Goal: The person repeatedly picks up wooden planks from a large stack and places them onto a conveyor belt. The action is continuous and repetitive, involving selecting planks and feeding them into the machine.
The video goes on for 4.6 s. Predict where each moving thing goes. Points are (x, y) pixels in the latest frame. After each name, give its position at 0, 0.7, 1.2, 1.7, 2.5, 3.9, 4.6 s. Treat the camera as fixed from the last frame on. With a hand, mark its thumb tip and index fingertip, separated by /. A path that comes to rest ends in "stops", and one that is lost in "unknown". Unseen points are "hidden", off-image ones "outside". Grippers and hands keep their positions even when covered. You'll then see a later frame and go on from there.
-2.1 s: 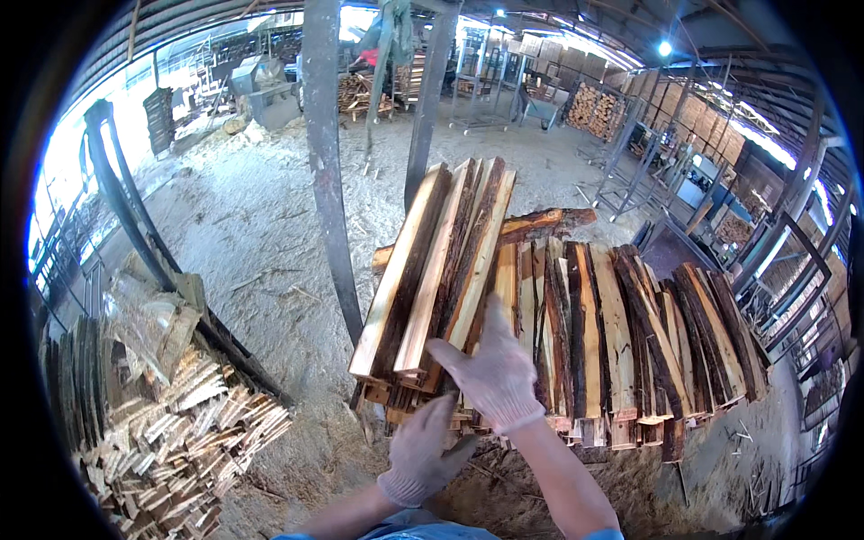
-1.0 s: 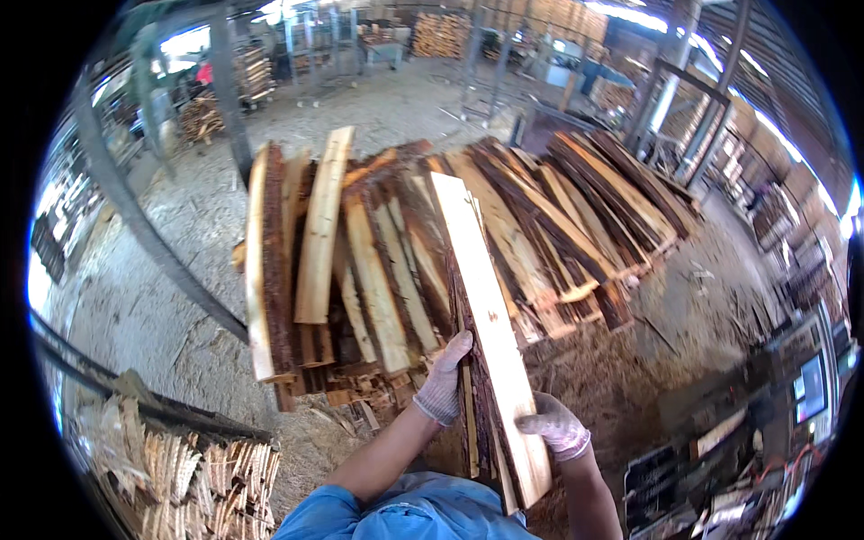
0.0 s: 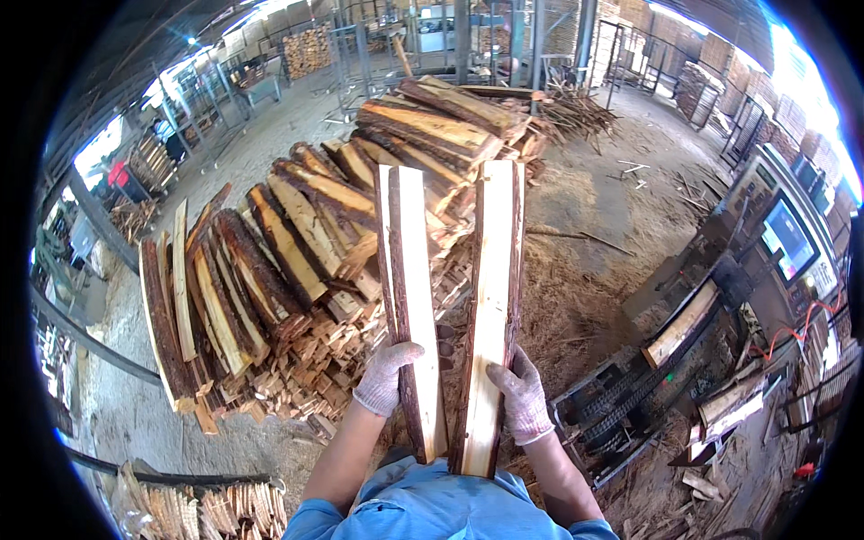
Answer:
bundle of pale bark-edged planks: (491, 313) (692, 360) (669, 327) (692, 320) (692, 320) hidden hidden
bundle of pale bark-edged planks: (410, 310) (397, 308) (325, 315) (510, 293) (705, 339) hidden hidden
left hand: (421, 348)/(432, 336) (394, 343)/(402, 324) (321, 365)/(329, 361) (508, 323)/(517, 311) (455, 389)/(447, 373) (191, 376)/(183, 389) (190, 383)/(180, 385)
right hand: (491, 365)/(497, 343) (697, 357)/(709, 361) (678, 326)/(678, 331) (523, 397)/(537, 349) (673, 345)/(682, 366) (292, 405)/(291, 371) (182, 384)/(210, 371)

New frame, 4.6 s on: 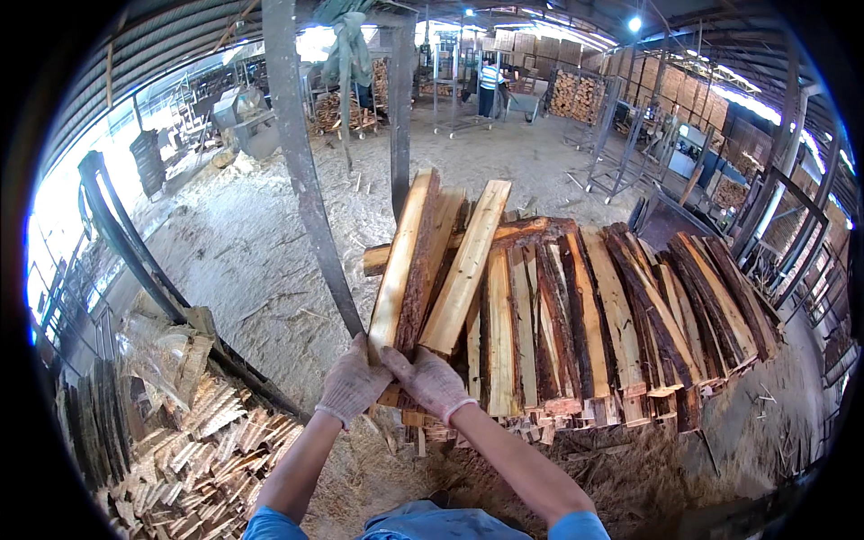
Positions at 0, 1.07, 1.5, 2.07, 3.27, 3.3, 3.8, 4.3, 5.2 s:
bundle of yellowish bark-edged planks: (402, 263) (509, 374) (518, 380) (532, 421) outside outside outside outside outside
bundle of tan planks with reddish bark: (423, 270) (466, 373) (470, 389) (519, 455) (632, 425) (638, 427) (627, 396) (658, 408) hidden
left hand: (395, 359)/(368, 341) (495, 417)/(484, 391) (491, 416)/(473, 391) (516, 439)/(479, 402) (576, 439)/(567, 405) (578, 441)/(569, 417) (580, 435)/(557, 414) (626, 444)/(596, 427) outside/(733, 500)
right hand: (385, 354)/(413, 356) (540, 471)/(524, 459) (525, 447)/(524, 441) (542, 476)/(522, 473) outside outside outside outside outside

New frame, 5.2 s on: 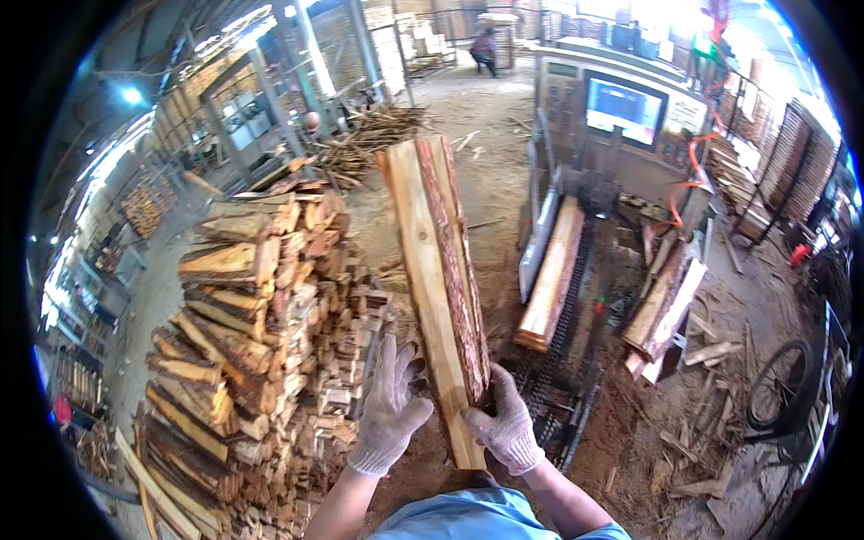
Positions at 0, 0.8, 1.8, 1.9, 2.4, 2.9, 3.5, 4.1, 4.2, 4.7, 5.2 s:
bundle of tan planks with reddish bark: (439, 297) (578, 267) hidden hidden hidden hidden hidden (556, 272) stops
straight pale plank: (153, 489) (153, 489) (153, 489) (153, 489) (153, 489) (142, 483) (164, 468) (427, 396) (535, 343) (554, 266) (590, 268)
orange slab with rough bark: (144, 489) (144, 489) (144, 489) (144, 489) (144, 485) (161, 488) (175, 495) (201, 455) (204, 457) (196, 450) (480, 314)
left hand: (436, 407)/(384, 342) (333, 504)/(311, 488) (294, 528)/(263, 523) (262, 536)/(237, 534) (166, 517)/(141, 505) (170, 504)/(163, 508) (187, 521)/(186, 513) (220, 505)/(226, 491) (232, 503)/(227, 489) (250, 510)/(233, 498) (473, 415)/(448, 380)
right hand: (462, 411)/(479, 368) (576, 321)/(596, 298) (538, 316)/(546, 295) (476, 376)/(472, 351) (274, 527)/(252, 502) (195, 533)/(167, 497) (228, 500)/(214, 472) (448, 456)/(470, 418) (530, 403)/(552, 371) (552, 276)/(561, 279) (482, 459)/(509, 405)

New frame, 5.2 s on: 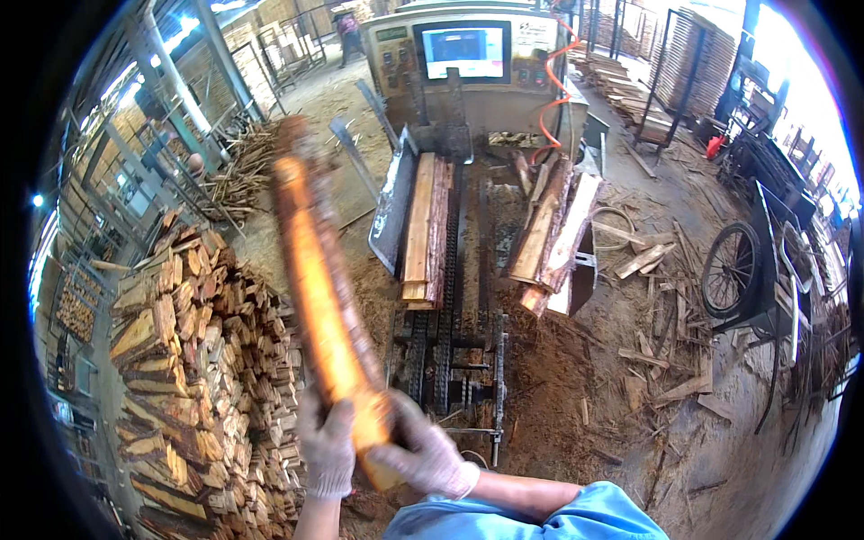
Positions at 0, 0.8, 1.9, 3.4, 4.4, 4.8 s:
bundle of wide dark-barked planks: outside outside outside (172, 527) (445, 234) (419, 236)
bundle of yellow dark-barked planks: hidden outside outside outside (213, 461) (220, 457)
left hand: (343, 409)/(321, 380) outside outside outside (254, 499)/(265, 496) (252, 498)/(262, 498)
right hand: (378, 448)/(389, 386) (437, 310)/(437, 266) outside/(247, 539) outside/(227, 520) (451, 236)/(463, 236) (422, 241)/(446, 243)

